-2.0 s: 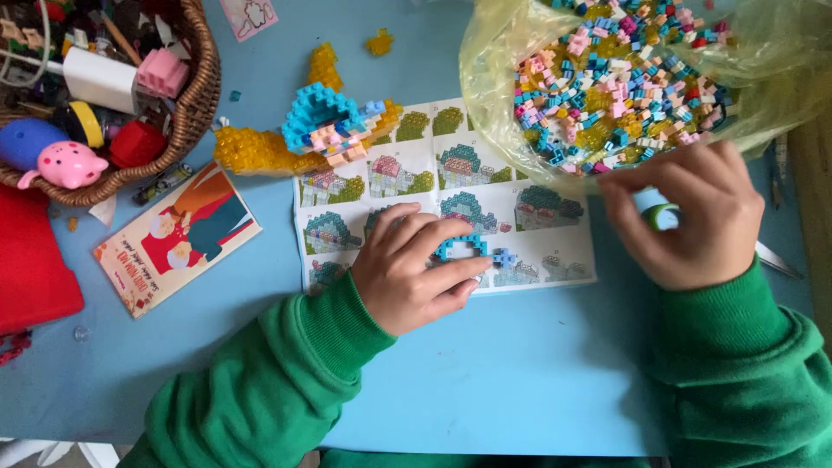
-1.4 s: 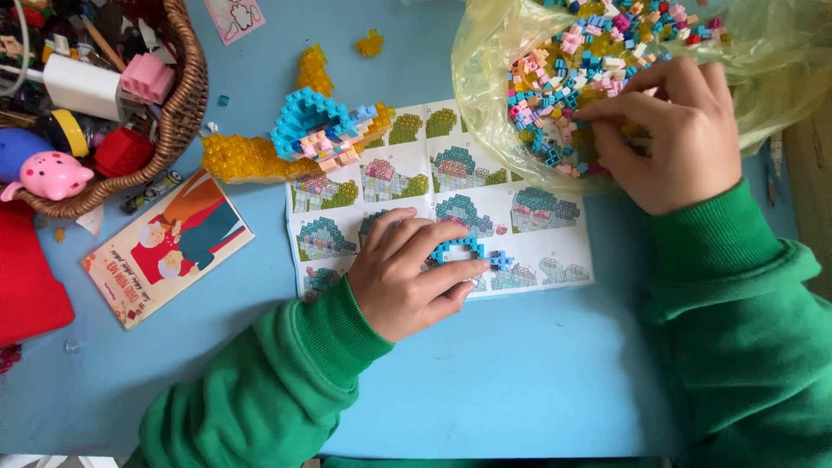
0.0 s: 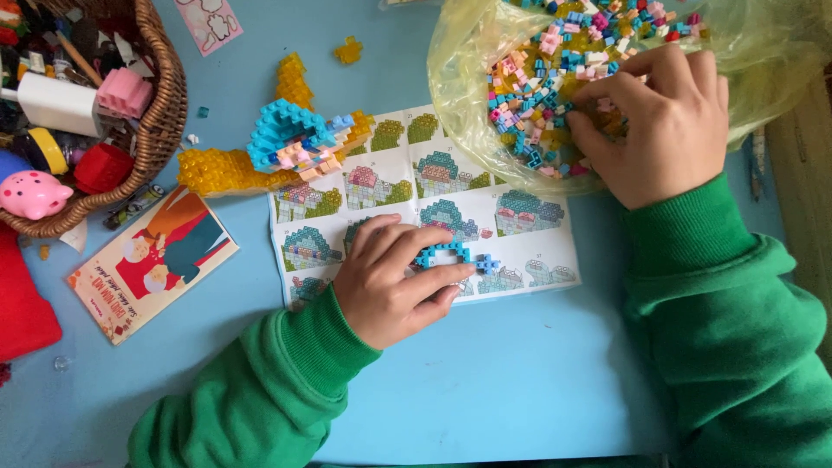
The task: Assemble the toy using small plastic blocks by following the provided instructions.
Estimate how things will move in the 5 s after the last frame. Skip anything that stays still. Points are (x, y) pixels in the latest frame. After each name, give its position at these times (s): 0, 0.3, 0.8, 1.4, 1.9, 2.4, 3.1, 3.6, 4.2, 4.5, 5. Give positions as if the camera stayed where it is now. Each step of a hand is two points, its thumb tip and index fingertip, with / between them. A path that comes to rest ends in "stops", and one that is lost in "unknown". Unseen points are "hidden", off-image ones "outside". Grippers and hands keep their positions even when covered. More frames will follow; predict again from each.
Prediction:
blue arch-shaped block assembly: (452, 252) (452, 252) (449, 252) (425, 270) (455, 253) (429, 157) (430, 163) (427, 162) (428, 165) stops
tiny turquoise block: hidden hidden hidden hidden (433, 245) (420, 205) (426, 196) hidden hidden hidden hidden
left hand: (455, 275)/(467, 270) (453, 275)/(467, 270) (453, 275)/(455, 269) (459, 275)/(457, 251) (431, 252)/(440, 236) (415, 221)/(423, 193) (421, 195)/(437, 182) (424, 207)/(435, 197) (432, 206)/(435, 196) (432, 207)/(431, 193) (435, 209)/(430, 201)
right hand: (570, 114)/(589, 89) (570, 96)/(581, 79) (566, 96)/(579, 91) (463, 267)/(468, 255) (470, 275)/(468, 238) (462, 184)/(465, 156) (460, 183)/(460, 151) (460, 183)/(461, 154) (463, 185)/(461, 155) (460, 188)/(458, 158) (459, 200)/(455, 163)

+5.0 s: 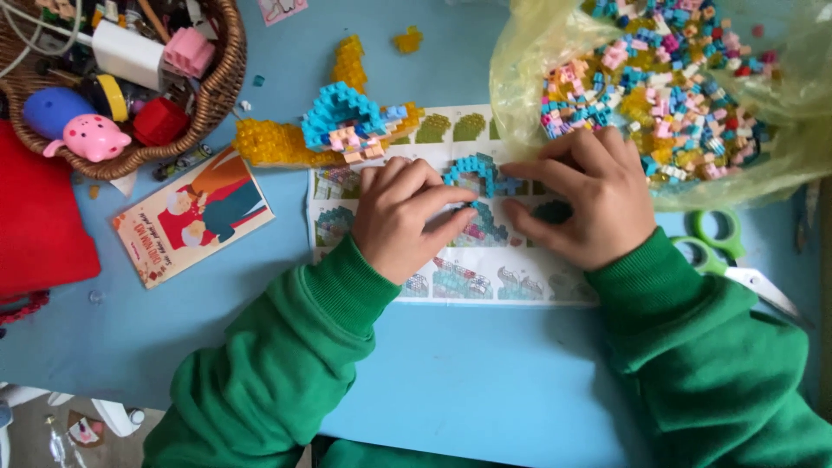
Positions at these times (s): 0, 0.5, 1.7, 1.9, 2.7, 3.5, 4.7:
blue arch-shaped block assembly: (476, 168) (472, 178) (484, 144) (491, 131) (484, 145) (486, 144) (483, 185)
left hand: (477, 208)/(474, 198) (472, 213)/(466, 202) (486, 183)/(486, 167) (489, 168)/(488, 154) (488, 177)/(491, 159) (490, 175)/(487, 161) (430, 219)/(420, 162)
right hand: (503, 202)/(505, 164) (496, 204)/(501, 178) (502, 168)/(510, 139) (507, 157)/(518, 132) (507, 176)/(506, 140) (506, 173)/(506, 139) (529, 226)/(529, 171)

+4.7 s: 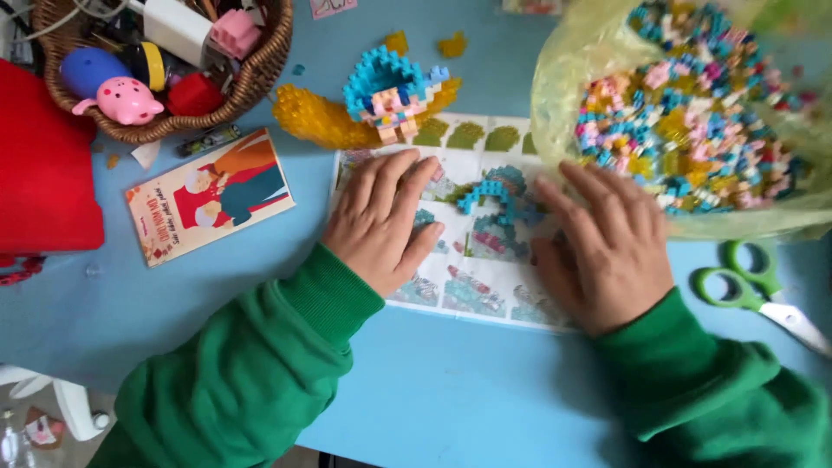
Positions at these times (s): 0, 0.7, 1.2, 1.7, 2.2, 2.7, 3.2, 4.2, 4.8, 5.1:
blue arch-shaped block assembly: (493, 194) (493, 194) (493, 194) (499, 214) (500, 214) (507, 176) (496, 172) stops
tiny magenta block: hidden hidden hidden hidden hidden hidden (530, 212) (491, 221) stops
left hand: (438, 223)/(434, 164) (441, 219)/(436, 164) (454, 221)/(456, 174) (474, 230)/(489, 188) (488, 204)/(500, 186) (507, 179)/(509, 156) (522, 212)/(527, 195) (485, 218)/(485, 219) stops
right hand: (537, 237)/(542, 180) (530, 240)/(532, 192) (524, 260)/(525, 213) (601, 128)/(606, 109) (582, 149)/(590, 136) (591, 176)/(594, 156) (551, 219)/(557, 187) (534, 206)/(540, 176) stops

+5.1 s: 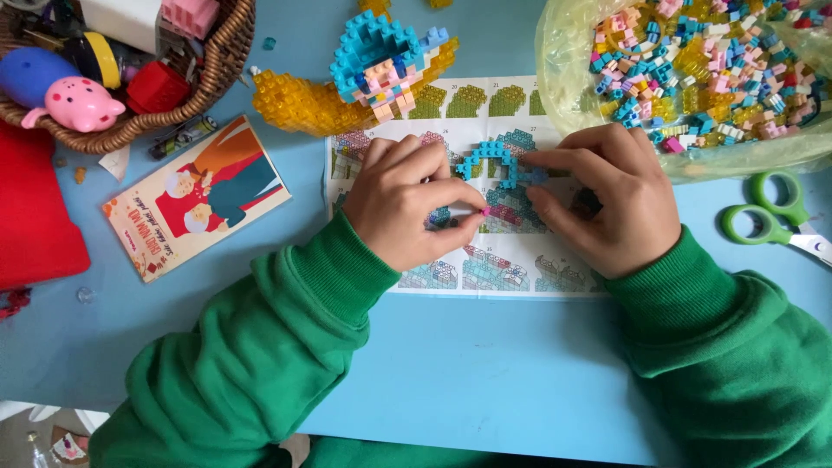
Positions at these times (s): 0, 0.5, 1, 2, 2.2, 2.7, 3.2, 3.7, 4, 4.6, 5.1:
tiny magenta block: (486, 211) (491, 185) (494, 187) stops
left hand: (484, 207)/(477, 209) (492, 183)/(486, 176) (494, 186)/(490, 177) (495, 186)/(490, 186) (491, 184)/(486, 185) (493, 182)/(489, 183) (476, 176)/(497, 189) (496, 176)/(491, 185) (495, 181)/(487, 185) stops
right hand: (529, 189)/(527, 153) (526, 192)/(524, 158) (524, 193)/(524, 165) (524, 193)/(524, 167) (523, 193)/(524, 167) (523, 192)/(525, 166) (526, 193)/(528, 167) (632, 138)/(629, 133) (713, 84)/(723, 70) (638, 98)/(641, 80) (634, 104)/(650, 84)

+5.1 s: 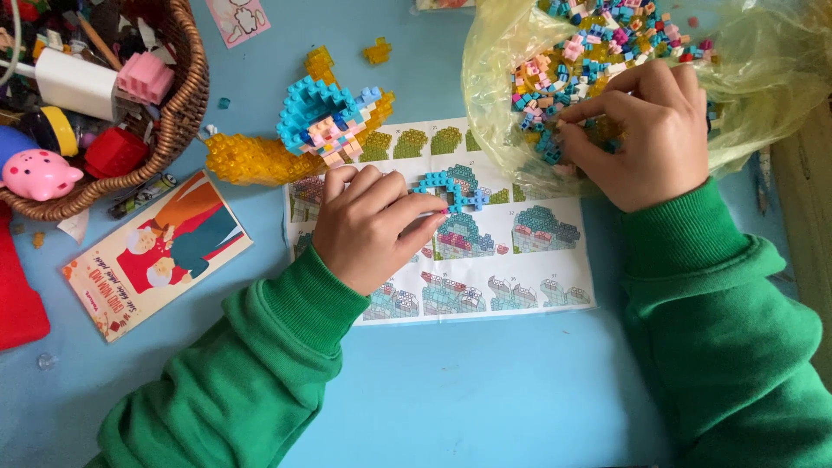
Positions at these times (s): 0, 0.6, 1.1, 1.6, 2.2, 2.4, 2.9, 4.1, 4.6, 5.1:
tiny peach block: hidden hidden hidden hidden hidden hidden hidden hidden (514, 186) (461, 230)
right hand: (560, 125)/(571, 107) (547, 94)/(544, 84) (560, 91)/(553, 73) (532, 60)/(518, 55) (540, 46)/(523, 46) (575, 40)/(565, 33) (567, 63)/(557, 54) (534, 74)/(557, 59) (521, 179)/(511, 174) (463, 234)/(461, 222)

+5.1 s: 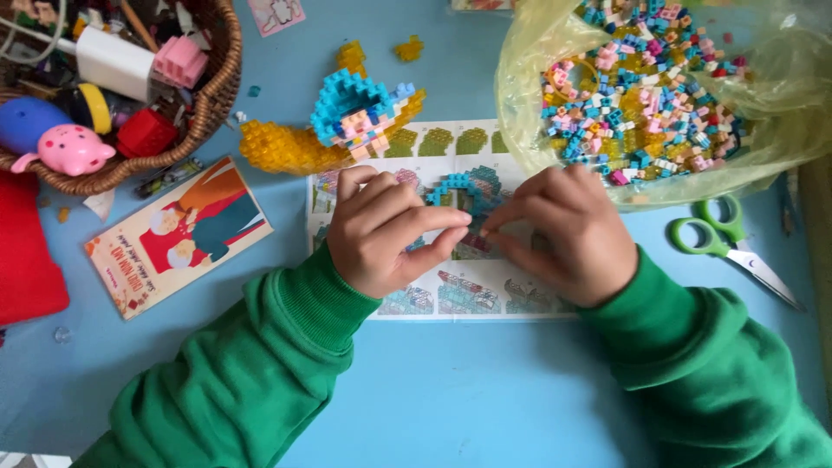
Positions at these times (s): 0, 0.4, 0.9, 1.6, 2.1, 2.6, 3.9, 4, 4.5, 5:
tiny peach block: (484, 233) (560, 237) (571, 233) (571, 233) (571, 233) (571, 233) (571, 233) (571, 233) (571, 233) hidden
tiny peach block: hidden hidden (588, 186) (600, 190) (580, 214) (540, 222) stops
tiny peach block: hidden hidden hidden hidden hidden (634, 208) (637, 212) (633, 213) (679, 192) (570, 246)
left hand: (464, 218)/(464, 218) (459, 219)/(459, 223) (461, 222)/(461, 229) (457, 220)/(457, 230) (458, 223)/(456, 230) (461, 223)/(461, 230) (463, 222)/(463, 227) (463, 222)/(463, 227) (463, 223)/(461, 228) (471, 239)/(475, 210)
right hand: (486, 237)/(485, 224) (560, 246)/(570, 228) (606, 187)/(599, 168) (610, 195)/(602, 173) (585, 229)/(587, 201) (678, 172)/(701, 148) (642, 228)/(648, 211) (639, 225)/(646, 210) (684, 199)/(685, 176) (580, 253)/(572, 244)

